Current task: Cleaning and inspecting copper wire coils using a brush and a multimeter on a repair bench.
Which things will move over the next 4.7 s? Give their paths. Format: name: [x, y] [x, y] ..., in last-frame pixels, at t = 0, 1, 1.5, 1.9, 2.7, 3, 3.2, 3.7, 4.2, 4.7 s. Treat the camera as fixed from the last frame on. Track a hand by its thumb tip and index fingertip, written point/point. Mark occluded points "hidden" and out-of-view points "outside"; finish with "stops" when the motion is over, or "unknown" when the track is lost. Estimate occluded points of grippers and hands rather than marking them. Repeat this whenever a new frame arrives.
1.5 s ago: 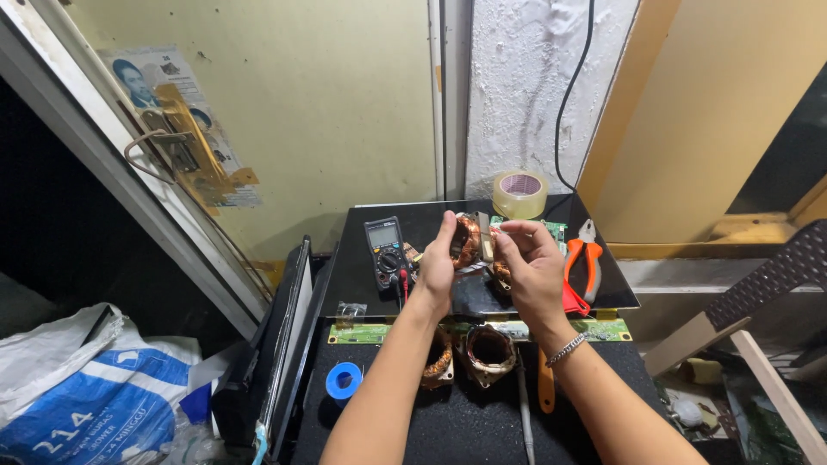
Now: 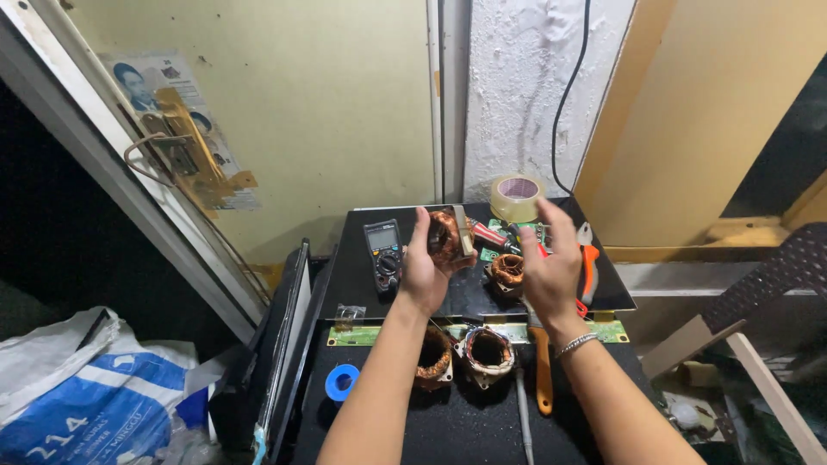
copper-wound motor stator: [450, 238] [468, 247] [461, 244] [462, 243] [475, 260] [468, 252] [461, 242] [443, 236] [447, 240] [454, 241]
left hand: [420, 206]/[458, 222] [455, 216]/[470, 232] [450, 214]/[456, 232] [462, 217]/[457, 230] [450, 216]/[504, 236] [443, 216]/[488, 227] [441, 213]/[474, 223] [409, 210]/[440, 227] [421, 208]/[465, 231] [428, 210]/[470, 235]
right hand: [525, 230]/[540, 201] [500, 242]/[499, 235] [486, 248]/[483, 229] [486, 246]/[485, 226] [492, 266]/[492, 273] [484, 249]/[489, 257] [496, 246]/[492, 250] [463, 271]/[470, 289] [470, 259]/[462, 253] [465, 265]/[465, 251]

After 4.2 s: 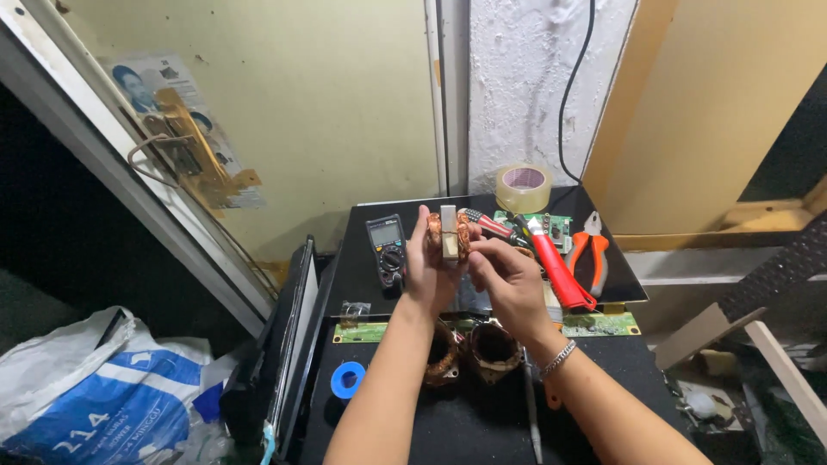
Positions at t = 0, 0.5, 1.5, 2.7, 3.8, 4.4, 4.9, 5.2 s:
red-handled cutters: [554, 265] [554, 265] [554, 265] [554, 265] [535, 230] [539, 250] [491, 250] [475, 254]
left hand: [420, 204]/[467, 226] [428, 206]/[471, 231] [439, 204]/[469, 225] [454, 203]/[472, 221] [403, 207]/[445, 217] [412, 201]/[442, 220] [418, 203]/[433, 221] [428, 203]/[428, 217]
right hand: [472, 255]/[464, 249] [467, 261]/[467, 247] [497, 244]/[494, 241] [499, 233]/[501, 223] [536, 236]/[538, 224] [543, 260]/[547, 250] [487, 252]/[490, 223] [477, 258]/[471, 238]

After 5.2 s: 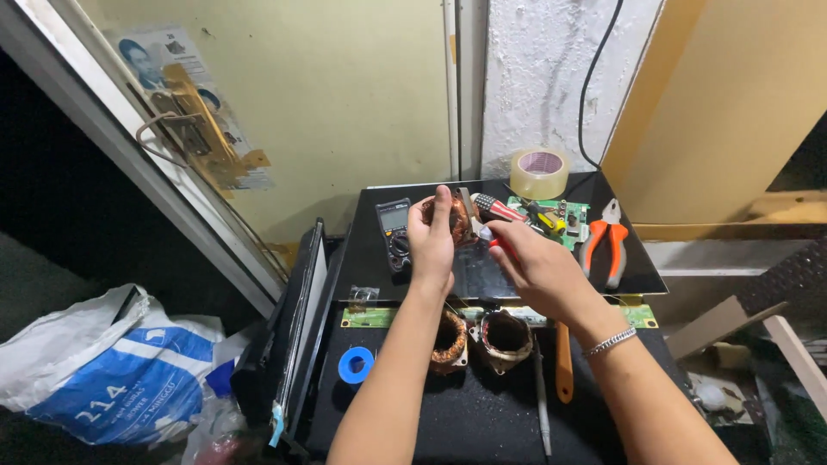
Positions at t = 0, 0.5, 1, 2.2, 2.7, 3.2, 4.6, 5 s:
copper-wound motor stator: [456, 217] [477, 231] [481, 231] [477, 230] [470, 222] [476, 222] [503, 264] [482, 225]
red-handled cutters: [496, 242] [520, 221] [550, 232] [537, 235] [542, 253] [571, 253] [623, 208] [590, 272]
left hand: [442, 186]/[442, 200] [499, 203]/[480, 212] [474, 193]/[480, 214] [462, 189]/[469, 202] [443, 188]/[457, 199] [450, 189]/[464, 202] [463, 231]/[506, 254] [464, 195]/[485, 210]
right hand: [492, 244]/[486, 223] [512, 222]/[514, 201] [508, 226]/[510, 209] [510, 227]/[504, 228] [511, 235]/[507, 237] [556, 220]/[548, 221] [593, 196]/[599, 180] [526, 230]/[519, 215]

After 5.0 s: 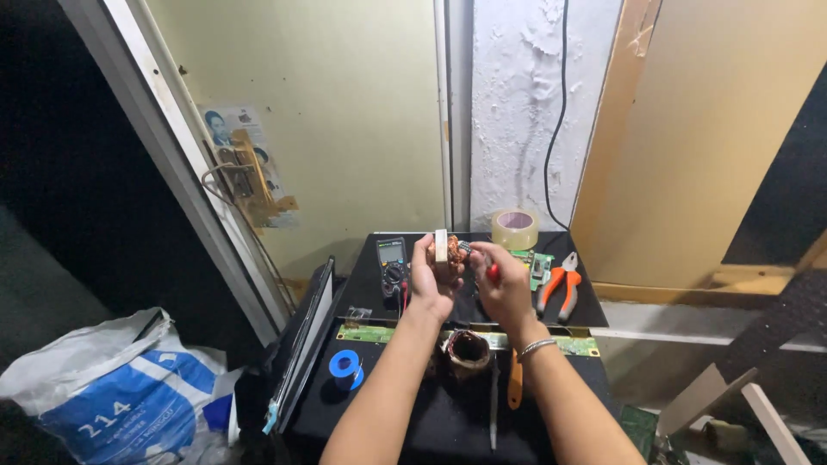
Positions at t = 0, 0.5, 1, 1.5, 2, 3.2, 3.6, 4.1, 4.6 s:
copper-wound motor stator: [446, 254] [448, 246] [451, 248] [476, 248] [460, 252] [450, 260] [456, 253] stops
red-handled cutters: [492, 271] [472, 268] [483, 265] [504, 264] [491, 278] [492, 281] [489, 282] [481, 290] [479, 289]
left hand: [433, 230]/[449, 244] [436, 236]/[449, 239] [442, 233]/[454, 233] [476, 253]/[462, 233] [457, 237]/[464, 249] [429, 223]/[460, 234] [432, 227]/[457, 232] [432, 235]/[460, 242] [416, 236]/[448, 240]
right hand: [472, 256]/[468, 245] [454, 261]/[459, 264] [462, 247]/[464, 243] [491, 246]/[489, 239] [477, 248]/[475, 233] [479, 253]/[478, 246] [471, 256]/[475, 243] [472, 258]/[469, 254] [469, 266]/[463, 252]

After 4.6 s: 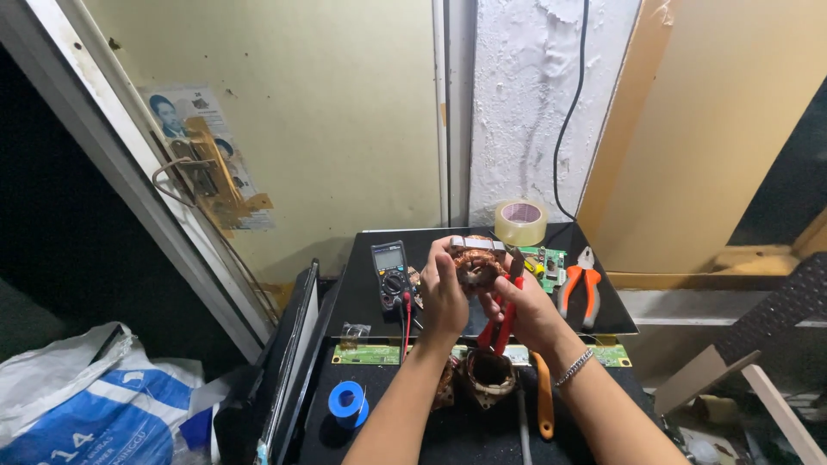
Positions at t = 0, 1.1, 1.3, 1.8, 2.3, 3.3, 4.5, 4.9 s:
copper-wound motor stator: [478, 262] [480, 255] [470, 258] [462, 259] [453, 254] [472, 265] stops
red-handled cutters: [505, 305] [511, 302] [522, 293] [532, 281] [526, 274] [532, 349] [540, 357] [541, 359]
left hand: [436, 252]/[469, 250] [468, 248]/[472, 246] [458, 235]/[469, 242] [449, 241]/[456, 246] [426, 232]/[456, 247] [469, 246]/[465, 244] stops
right hand: [494, 280]/[481, 260] [500, 262]/[489, 258] [515, 249]/[512, 242] [521, 254]/[526, 244] [511, 264]/[513, 253] [502, 261]/[500, 256] stops

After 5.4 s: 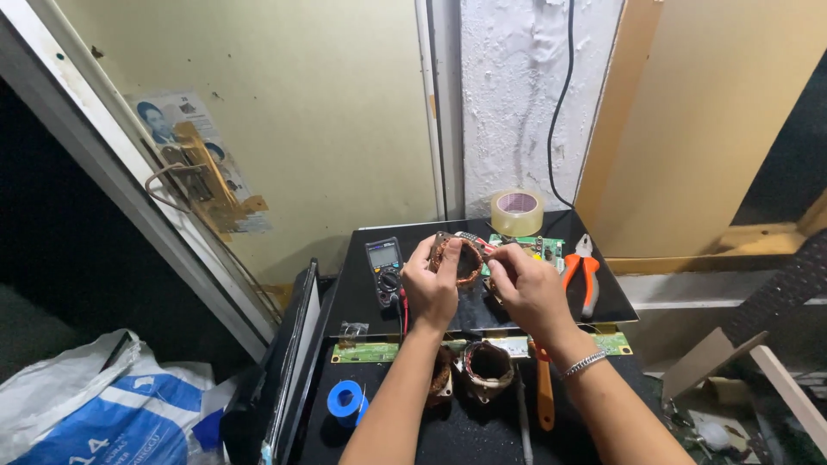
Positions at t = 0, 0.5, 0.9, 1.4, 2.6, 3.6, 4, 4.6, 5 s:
red-handled cutters: [539, 349] hidden hidden hidden hidden hidden [577, 320] stops

